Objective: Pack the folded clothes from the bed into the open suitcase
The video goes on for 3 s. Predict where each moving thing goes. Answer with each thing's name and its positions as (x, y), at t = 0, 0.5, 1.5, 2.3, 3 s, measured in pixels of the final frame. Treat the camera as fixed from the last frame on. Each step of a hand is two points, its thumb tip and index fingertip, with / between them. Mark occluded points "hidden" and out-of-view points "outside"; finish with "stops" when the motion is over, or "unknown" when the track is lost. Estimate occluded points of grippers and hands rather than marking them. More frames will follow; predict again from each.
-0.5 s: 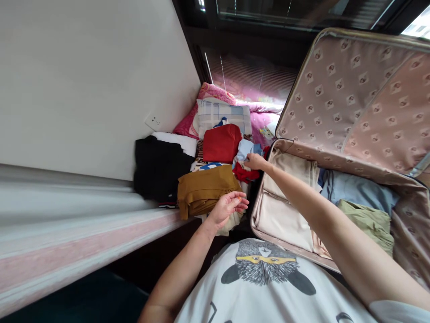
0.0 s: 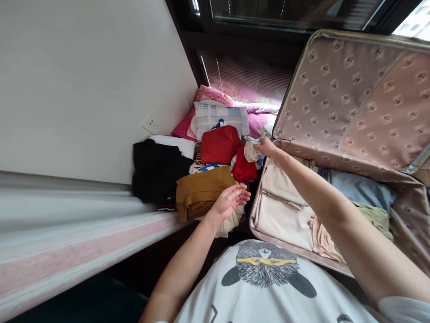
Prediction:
light blue and white folded garment: (253, 150) (265, 172) (328, 184) (318, 180) (323, 180)
left hand: (244, 190)/(245, 189) (258, 167)/(261, 165) (314, 205)/(307, 201) (309, 214)/(301, 212) (251, 178)/(252, 161)
right hand: (246, 142)/(247, 142) (282, 189)/(279, 177) (325, 189)/(324, 179) (309, 189)/(309, 180) (314, 191)/(319, 181)

